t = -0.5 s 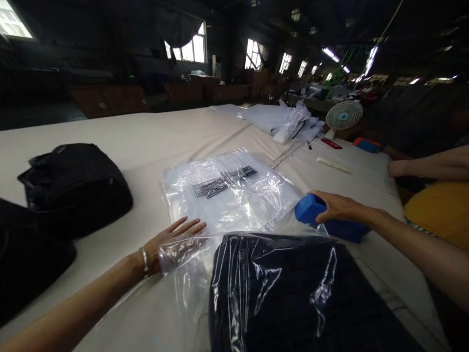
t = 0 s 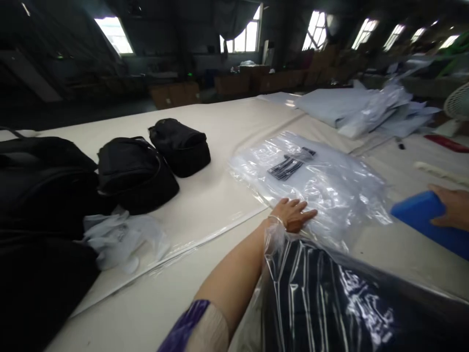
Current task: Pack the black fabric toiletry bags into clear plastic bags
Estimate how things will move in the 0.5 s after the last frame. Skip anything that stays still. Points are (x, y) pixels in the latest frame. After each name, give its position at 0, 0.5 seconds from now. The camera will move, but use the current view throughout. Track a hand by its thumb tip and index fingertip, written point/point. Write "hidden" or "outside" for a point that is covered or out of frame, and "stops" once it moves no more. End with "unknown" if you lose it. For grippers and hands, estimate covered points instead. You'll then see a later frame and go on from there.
stack of clear plastic bags with black print: (308, 181) (290, 170)
left hand: (304, 222)/(315, 212) outside/(133, 313)

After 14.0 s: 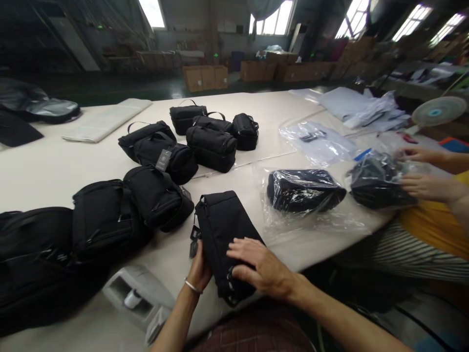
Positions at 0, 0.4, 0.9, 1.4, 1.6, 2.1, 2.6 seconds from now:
black fabric toiletry bag: (229, 242) (230, 246) (243, 282) (270, 293) (270, 290) (257, 281) (229, 251)
left hand: (205, 239)/(219, 239) (216, 240)/(219, 233) (227, 269)/(247, 241) (236, 298)/(268, 263) (230, 298)/(266, 266) (223, 293)/(254, 260) (230, 223)/(233, 216)
right hand: (235, 274)/(228, 245) (241, 254)/(246, 223) (291, 217)/(286, 204) (263, 238)/(237, 226) (254, 251)/(231, 247) (260, 238)/(257, 232) (273, 222)/(258, 233)

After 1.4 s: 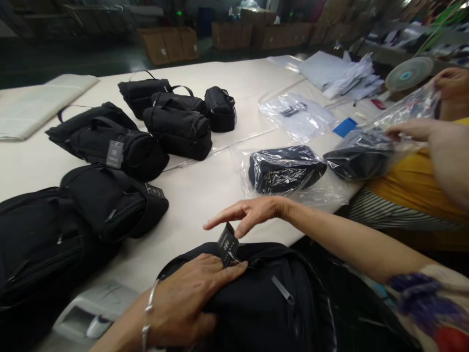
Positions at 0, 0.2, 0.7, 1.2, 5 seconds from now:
black fabric toiletry bag: (249, 301) (250, 296) (235, 287) (209, 249) hidden
left hand: (210, 316)/(246, 266) (202, 319)/(245, 268) (195, 314)/(232, 262) (207, 219)/(212, 210) unknown
right hand: (237, 242)/(207, 231) (228, 258)/(203, 255) (238, 235)/(235, 227) (255, 209)/(240, 223) unknown

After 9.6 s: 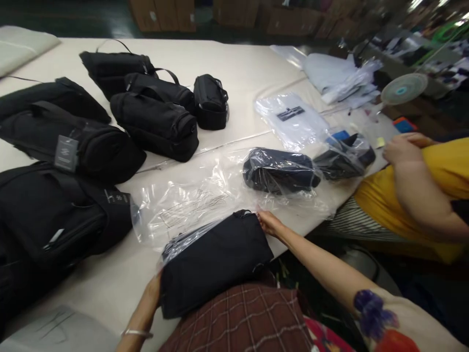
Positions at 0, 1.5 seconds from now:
right hand: (250, 207)/(253, 219) (302, 227)/(296, 237)

